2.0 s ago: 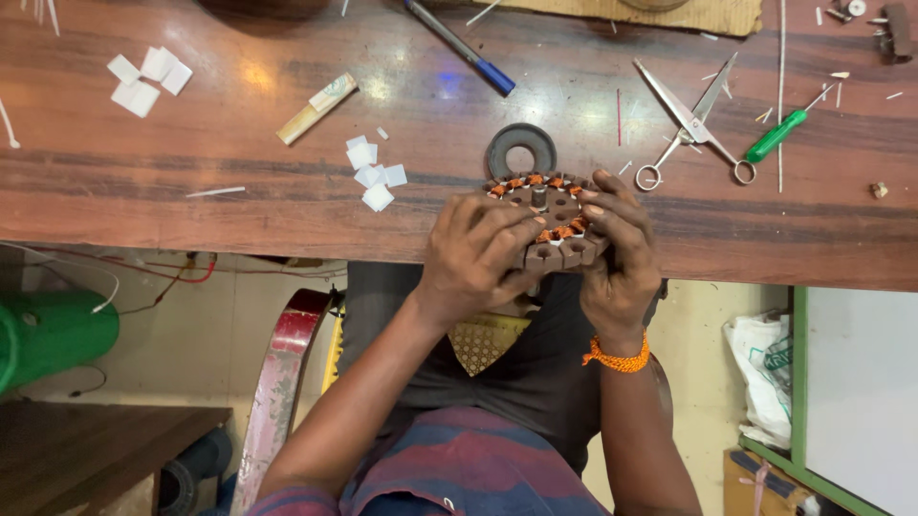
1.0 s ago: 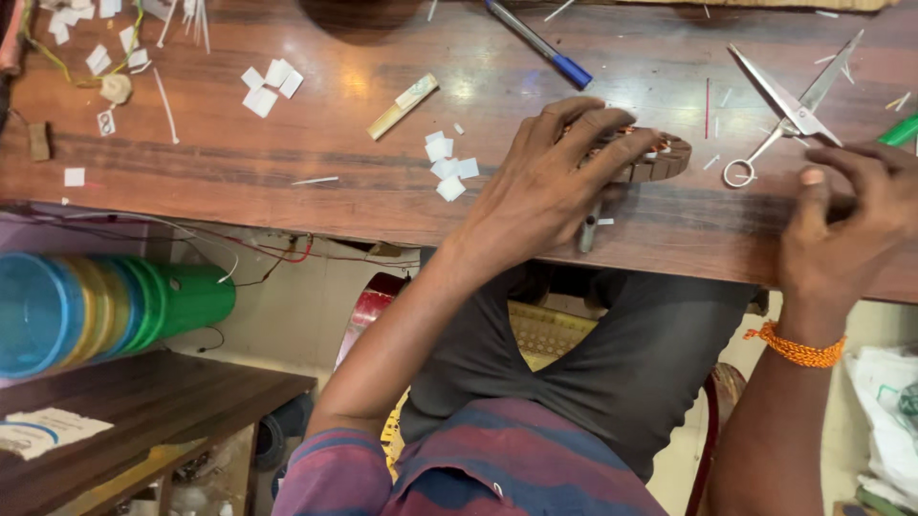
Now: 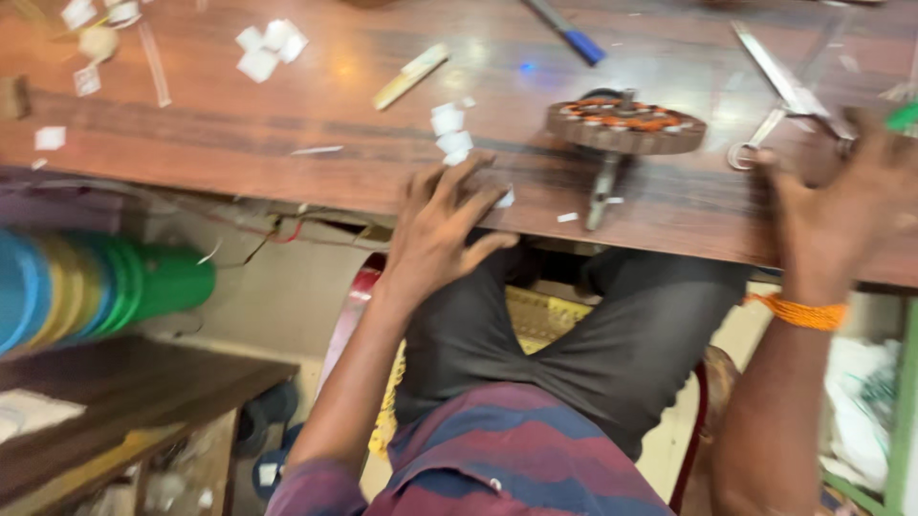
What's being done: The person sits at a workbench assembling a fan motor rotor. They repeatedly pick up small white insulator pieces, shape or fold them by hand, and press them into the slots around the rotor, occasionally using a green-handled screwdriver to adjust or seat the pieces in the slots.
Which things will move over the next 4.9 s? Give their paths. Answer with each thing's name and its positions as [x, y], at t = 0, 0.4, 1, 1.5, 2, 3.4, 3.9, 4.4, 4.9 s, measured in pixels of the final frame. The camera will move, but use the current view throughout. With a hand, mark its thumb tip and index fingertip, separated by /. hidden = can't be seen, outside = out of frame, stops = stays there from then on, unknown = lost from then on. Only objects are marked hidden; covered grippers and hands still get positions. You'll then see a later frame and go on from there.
steel scissors: [798, 107] [811, 164] [639, 303] [579, 314] [578, 311] [787, 145] stops
small white insulator piece: [505, 198] [499, 230] [584, 268] [574, 273] [565, 270] [586, 280] [587, 287] [597, 275] [583, 273]
left hand: [510, 243]/[498, 195] [489, 235]/[490, 224] [572, 269]/[579, 255] [567, 265]/[571, 264] [561, 259]/[563, 262] [574, 278]/[573, 274] [576, 288]/[574, 285] [580, 279]/[582, 275] [584, 274]/[582, 266]
right hand: [768, 166]/[851, 133] [798, 228]/[853, 199] [624, 378]/[612, 336] [571, 404]/[556, 358] [573, 400]/[556, 349] [597, 289]/[599, 266] [591, 300]/[603, 288] [602, 276]/[601, 263] [591, 279]/[590, 267]

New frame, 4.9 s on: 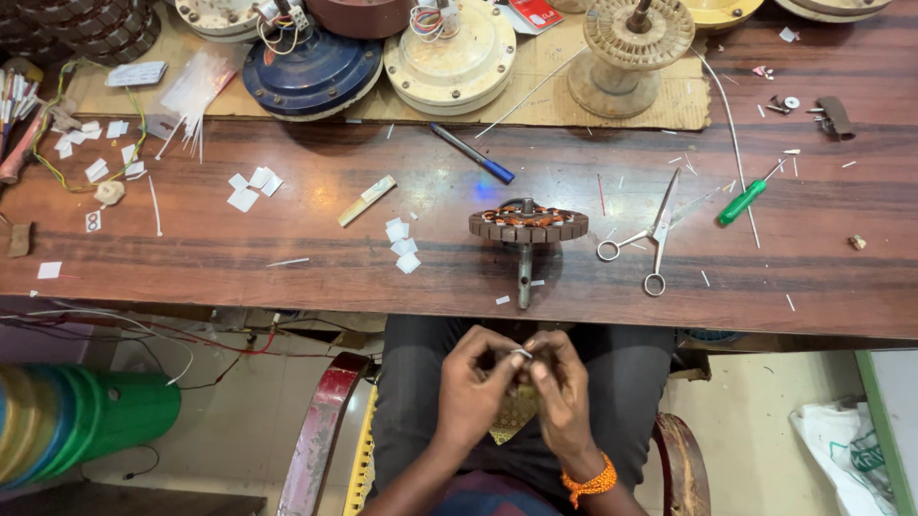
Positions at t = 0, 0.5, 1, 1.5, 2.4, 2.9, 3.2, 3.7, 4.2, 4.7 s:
copper-wound fan motor rotor with shaft: [528, 226] [528, 226] [528, 226] [528, 226] [528, 226] [528, 226] [528, 226] [535, 230] [539, 217] [533, 203]
small white insulator piece: [522, 354] [531, 341] [514, 377] [507, 367] [501, 396] [512, 397] [512, 400] [682, 394] [617, 317] [549, 235]
left hand: [522, 355]/[520, 349] [515, 352]/[518, 337] [508, 377]/[510, 374] [490, 373]/[488, 366] [495, 413]/[496, 386] [506, 414]/[503, 391] [507, 406]/[498, 394] [527, 266]/[547, 216] [545, 228]/[543, 151] [538, 219]/[541, 161]
right hand: [531, 360]/[530, 350] [534, 350]/[541, 339] [519, 385]/[527, 379] [515, 368]/[516, 356] [507, 391]/[512, 395] [519, 394]/[518, 388] [518, 399]/[515, 400] [689, 398]/[690, 400] [734, 331]/[742, 316] [556, 234]/[559, 230]

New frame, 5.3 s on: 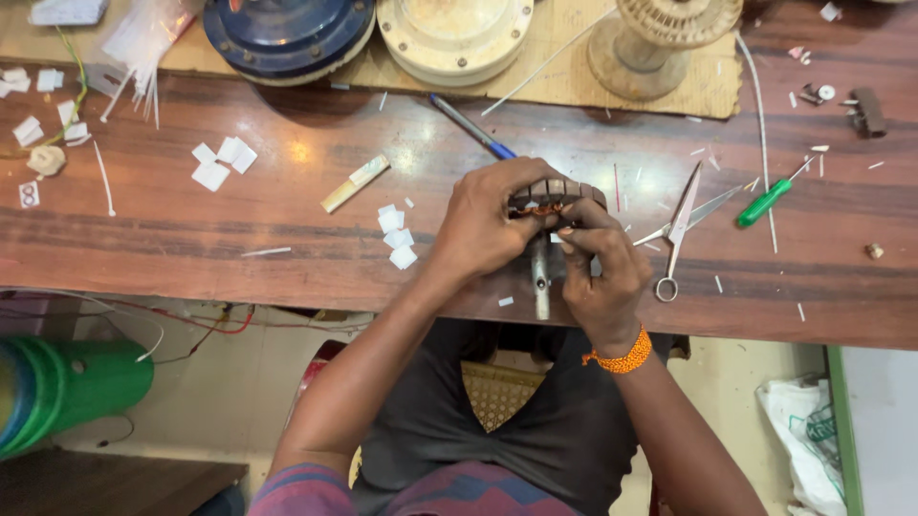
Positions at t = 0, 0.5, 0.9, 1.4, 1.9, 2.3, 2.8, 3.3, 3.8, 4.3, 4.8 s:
copper-wound fan motor rotor with shaft: [542, 204] [546, 207] [550, 209] [556, 215] [552, 211] [560, 206] [567, 219] [561, 209] [558, 205] stops
small white insulator piece: [556, 238] [558, 236] [559, 239] [570, 245] [568, 249] [575, 242] [608, 222] [592, 222] [587, 213] [578, 217] [573, 213]
left hand: [552, 215]/[558, 183] [519, 224]/[546, 191] [508, 232]/[548, 206] [553, 243]/[544, 171] [549, 219]/[543, 195] [565, 218]/[542, 190] [571, 240]/[554, 197] [567, 231]/[550, 186] [567, 227]/[553, 181] [569, 226]/[553, 181] [568, 223]/[551, 174]
right hand: [564, 228]/[574, 229] [563, 232]/[573, 227] [565, 238]/[575, 231] [573, 235]/[587, 235] [570, 239]/[585, 240] [580, 232]/[591, 232] [609, 220]/[635, 218] [596, 221]/[604, 219] [599, 214]/[606, 204] [590, 221]/[595, 220] [588, 222]/[581, 217]

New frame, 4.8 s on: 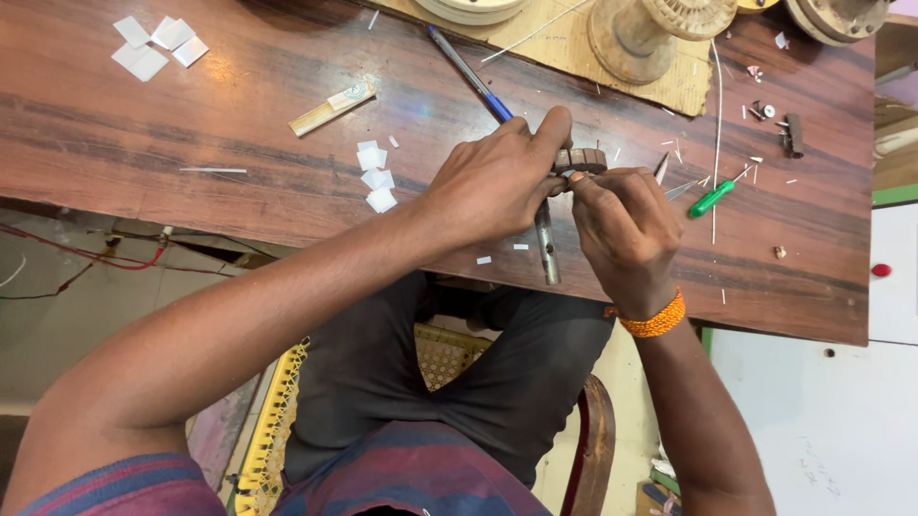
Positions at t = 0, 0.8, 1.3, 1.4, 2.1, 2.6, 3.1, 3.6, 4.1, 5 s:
copper-wound fan motor rotor with shaft: [548, 163] [548, 165] [549, 193] [544, 199] [536, 229] [527, 237] [522, 244] [522, 242] [528, 245] [532, 234]
small white insulator piece: [568, 173] [565, 195] [564, 209] [561, 213] [549, 247] hidden hidden hidden hidden hidden
left hand: [555, 185]/[549, 132] [551, 186]/[564, 135] [547, 227]/[559, 168] [551, 229]/[547, 175] [536, 251]/[535, 211] [531, 270]/[528, 218] [506, 279]/[518, 243] [513, 277]/[518, 243] [520, 268]/[532, 238] [500, 249]/[542, 216]
right hand: [578, 185]/[577, 178] [585, 201]/[564, 170] [559, 216]/[585, 167] [555, 217]/[574, 167] [543, 249]/[571, 200] [542, 252]/[555, 224] [538, 265]/[563, 224] [538, 261]/[551, 246] [553, 262]/[570, 218] [633, 259]/[631, 224]

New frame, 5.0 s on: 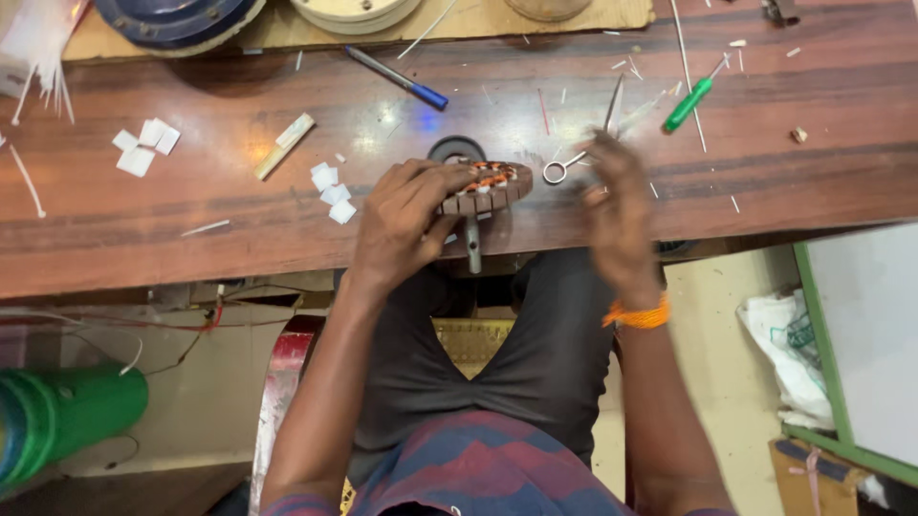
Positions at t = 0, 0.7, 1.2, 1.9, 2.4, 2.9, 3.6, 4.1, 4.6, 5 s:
copper-wound fan motor rotor with shaft: [475, 189] [473, 143] [469, 139] [469, 141] [469, 140] [471, 138] stops
green-handled screwdriver: [693, 97] [690, 99] [784, 81] [572, 151] [536, 163] [528, 190] [513, 189] [542, 182] [576, 118] [543, 132]
left hand: [454, 214]/[472, 168] [461, 168]/[469, 120] [464, 168]/[460, 128] [470, 174]/[466, 126] [477, 168]/[473, 121] [484, 161]/[471, 119] [483, 163]/[473, 118] [470, 168]/[469, 116] [474, 175]/[457, 126] [476, 181]/[458, 130]
right hand: [592, 182]/[585, 149] [707, 109]/[684, 79] [781, 99]/[795, 79] [551, 155]/[621, 115] [514, 163]/[542, 149] [503, 183]/[517, 170] [486, 176]/[498, 165] [516, 178]/[529, 168] [555, 119]/[575, 102] [520, 142]/[539, 112]

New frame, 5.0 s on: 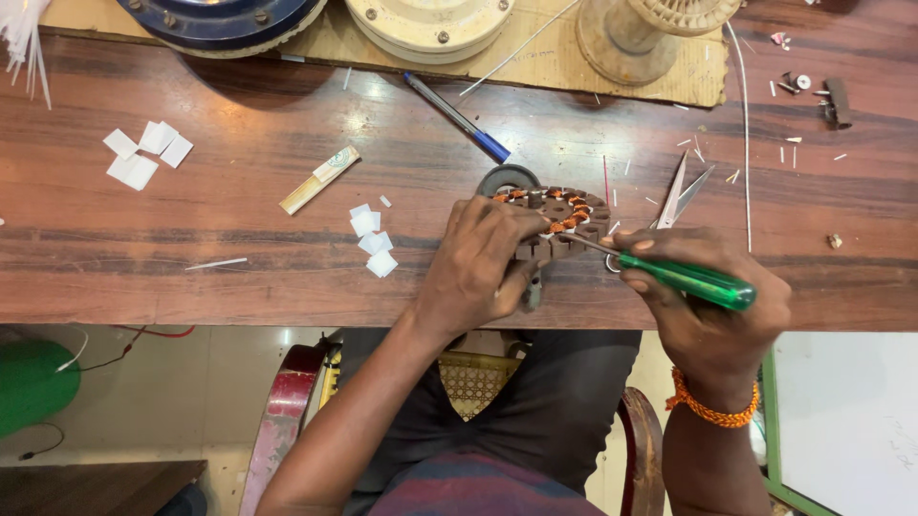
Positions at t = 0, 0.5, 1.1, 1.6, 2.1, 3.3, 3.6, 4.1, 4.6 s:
copper-wound fan motor rotor with shaft: [548, 221] [549, 221] [549, 222] [552, 220] [555, 223] [564, 221] [565, 220] [564, 227] [562, 233]
green-handled screwdriver: [657, 269] [646, 268] [626, 276] [635, 271] [642, 267] [740, 304] [747, 254] [742, 223] [695, 229]
left hand: [536, 264]/[537, 219] [528, 263]/[536, 222] [523, 260]/[538, 226] [530, 258]/[551, 228] [536, 262]/[549, 230] [549, 270]/[560, 217] [559, 268]/[567, 232] [543, 264]/[563, 232] [531, 268]/[556, 227]
right hand: [620, 264]/[651, 243] [609, 262]/[633, 240] [590, 273]/[611, 248] [595, 270]/[617, 243] [603, 266]/[619, 242] [751, 309]/[746, 273] [731, 251]/[763, 219] [721, 218]/[741, 200] [688, 223]/[689, 214]

